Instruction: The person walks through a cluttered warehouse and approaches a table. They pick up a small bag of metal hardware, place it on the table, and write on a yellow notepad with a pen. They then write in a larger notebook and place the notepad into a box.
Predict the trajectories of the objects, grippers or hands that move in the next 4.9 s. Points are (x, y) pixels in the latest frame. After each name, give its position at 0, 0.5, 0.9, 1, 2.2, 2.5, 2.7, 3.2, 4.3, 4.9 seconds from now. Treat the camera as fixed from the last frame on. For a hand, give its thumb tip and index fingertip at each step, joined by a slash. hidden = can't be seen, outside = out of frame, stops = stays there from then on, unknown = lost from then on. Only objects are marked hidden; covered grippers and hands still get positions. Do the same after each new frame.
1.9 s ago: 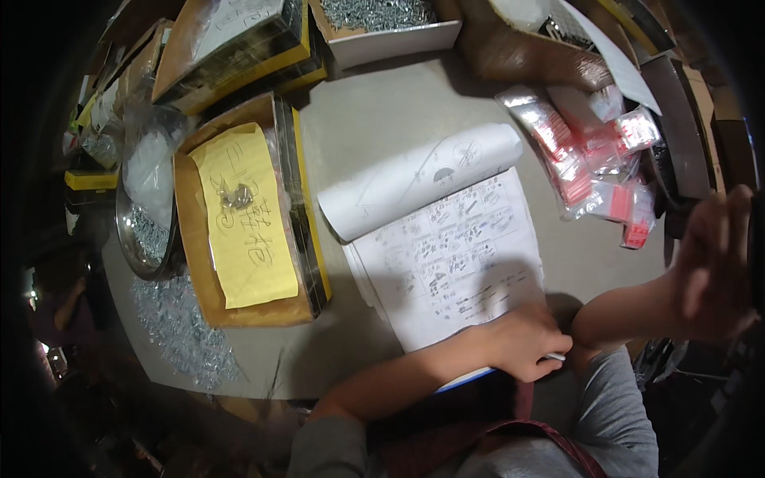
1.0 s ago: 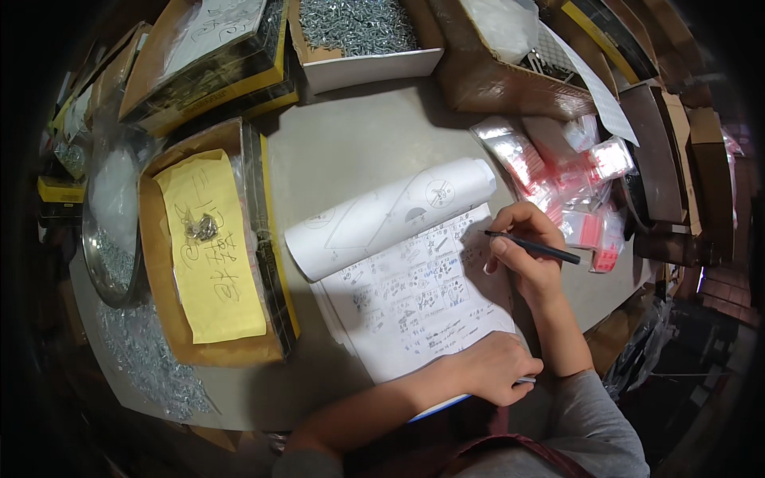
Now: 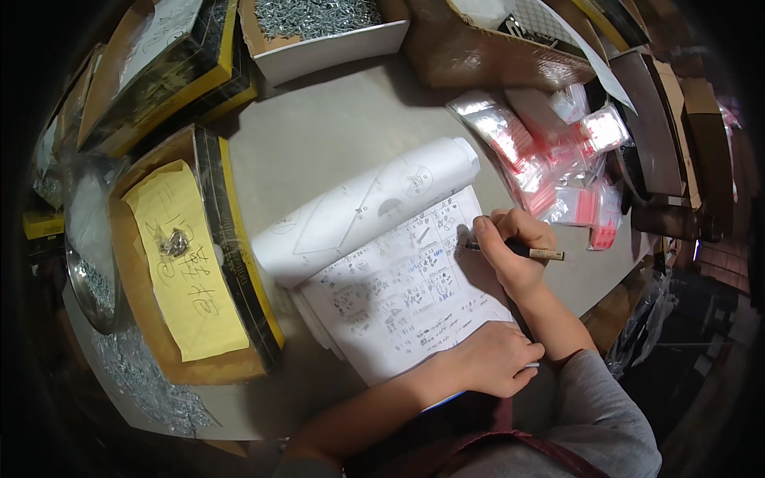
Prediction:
black pen: (515, 250) (512, 250) (510, 250) (511, 250) (425, 338) (425, 338) (426, 337) (423, 338) (620, 419) (520, 389)
pen cap: (532, 364) (532, 364) (532, 364) (532, 364) hidden hidden hidden hidden hidden (406, 370)
left hand: (529, 372)/(523, 360) (529, 371)/(523, 360) (529, 370)/(522, 360) (529, 371)/(522, 360) (517, 406)/(521, 397) (508, 406)/(512, 396) (506, 406)/(511, 397) (505, 407)/(509, 397) (550, 378)/(553, 370) (409, 376)/(414, 352)
right hand: (478, 226)/(494, 245) (474, 228)/(490, 245) (472, 229)/(488, 244) (477, 226)/(494, 244) (410, 339)/(413, 333) (409, 337)/(410, 332) (410, 337)/(410, 333) (409, 336)/(410, 333) (604, 385)/(599, 378) (531, 407)/(509, 398)

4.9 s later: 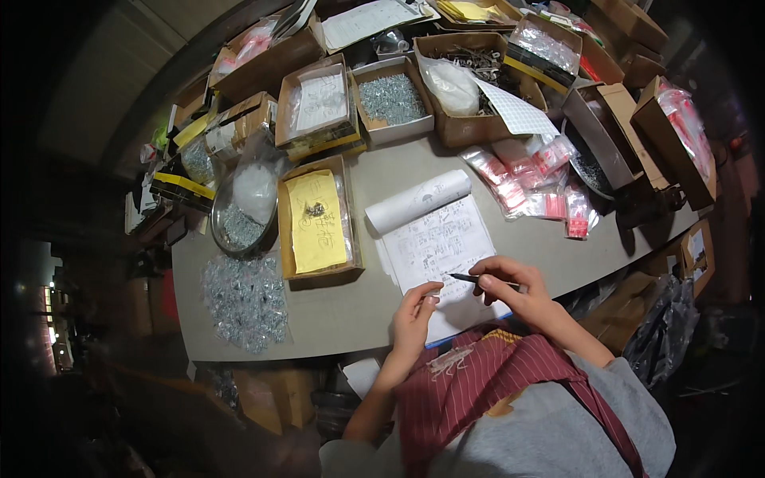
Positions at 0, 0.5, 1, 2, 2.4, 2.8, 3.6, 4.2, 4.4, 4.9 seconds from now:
black pen: (486, 281) (501, 286) (497, 287) (465, 248) (494, 219) (484, 226) (459, 244) stops
pen cap: (432, 295) (454, 292) (472, 294) hidden hidden hidden hidden hidden hidden hidden
loose stack of white label sheets: (362, 375) (362, 375) (362, 375) (362, 375) (362, 375) (362, 375) (362, 375) (374, 379) (390, 394) (424, 464)
left hand: (433, 298)/(438, 285) (453, 295)/(459, 282) (469, 300)/(472, 289) (416, 300)/(396, 277) (401, 332)/(379, 319) (416, 348)/(389, 340) (403, 366)/(380, 351) (402, 380)/(363, 385) (398, 402)/(372, 393) (434, 466)/(431, 453)
right hand: (486, 278)/(478, 282) (495, 274)/(494, 286) (505, 267)/(504, 284) (470, 270)/(463, 255) (502, 245)/(494, 223) (495, 238)/(487, 206) (519, 252)/(504, 250) (547, 348)/(541, 334) (506, 418)/(494, 401) (404, 406)/(388, 383)

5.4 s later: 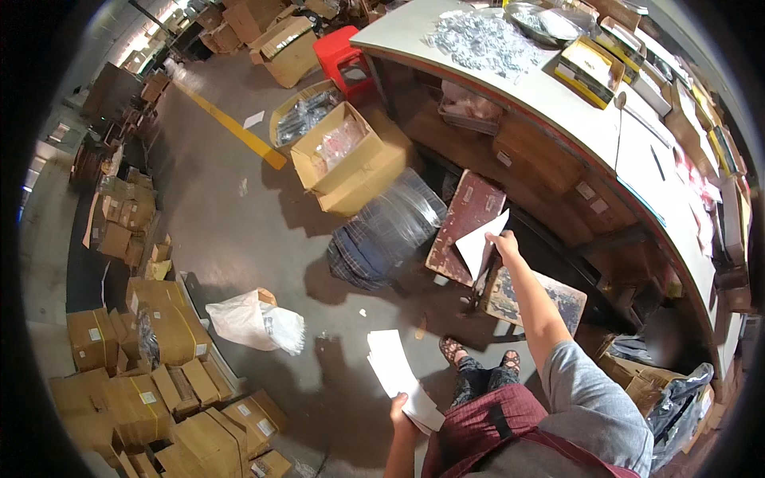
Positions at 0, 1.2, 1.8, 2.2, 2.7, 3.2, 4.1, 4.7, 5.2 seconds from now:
loose stack of white label sheets: (398, 378) (257, 265) (163, 211) (159, 148) (182, 88) (220, 65) (304, 8) (346, 14) (357, 25)
rubber-banded bundle of label sheets: (479, 243) (435, 181) (169, 202) (168, 171) (181, 118) (209, 89) (297, 19) (333, 21) (344, 34)
left hand: (404, 395)/(415, 379) (264, 292)/(281, 277) (183, 226)/(183, 214) (188, 185)/(170, 175) (170, 127)/(187, 126) (204, 86)/(213, 84) (290, 14)/(301, 13) (334, 13)/(340, 15) (344, 26)/(354, 27)
right hand: (489, 233)/(499, 234) (424, 207)/(442, 184) (162, 206)/(177, 193) (156, 176)/(168, 165) (177, 106)/(188, 94) (215, 81)/(221, 78) (299, 20)/(313, 23) (335, 26)/(345, 30) (347, 38)/(353, 44)

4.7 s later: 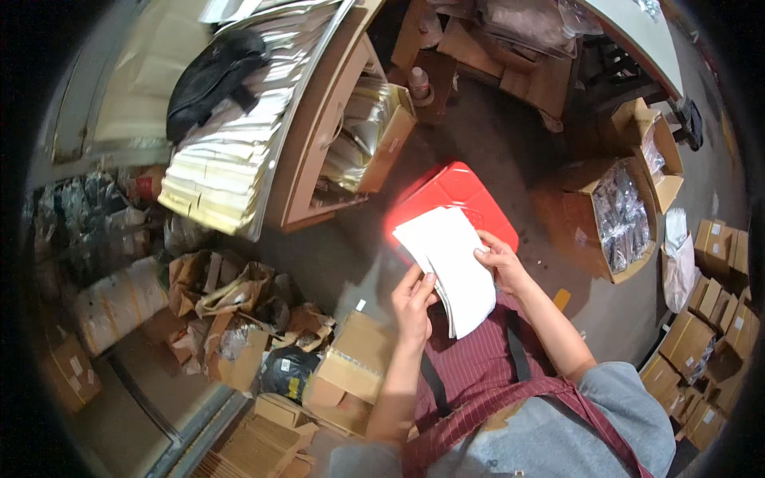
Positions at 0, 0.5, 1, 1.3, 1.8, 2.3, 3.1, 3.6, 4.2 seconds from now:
loose stack of white label sheets: (415, 245) (423, 220) (427, 217) (425, 221) (396, 207) (414, 209) stops
rubber-banded bundle of label sheets: (455, 269) (463, 236) (490, 224) (482, 216) (439, 208) (457, 194) (466, 186) stops
left hand: (432, 274)/(432, 256) (436, 247)/(423, 227) (415, 234)/(407, 218) (417, 241)/(402, 223) (393, 230)/(396, 225) (365, 144)/(364, 140) (345, 158)/(338, 144) (352, 154)/(345, 147) (331, 163)/(329, 148)
right hand: (477, 252)/(466, 233) (478, 224)/(474, 213) (510, 218)/(511, 210) (498, 215)/(507, 201) (458, 198)/(456, 185) (474, 184)/(480, 169) (479, 177)/(486, 163) stops

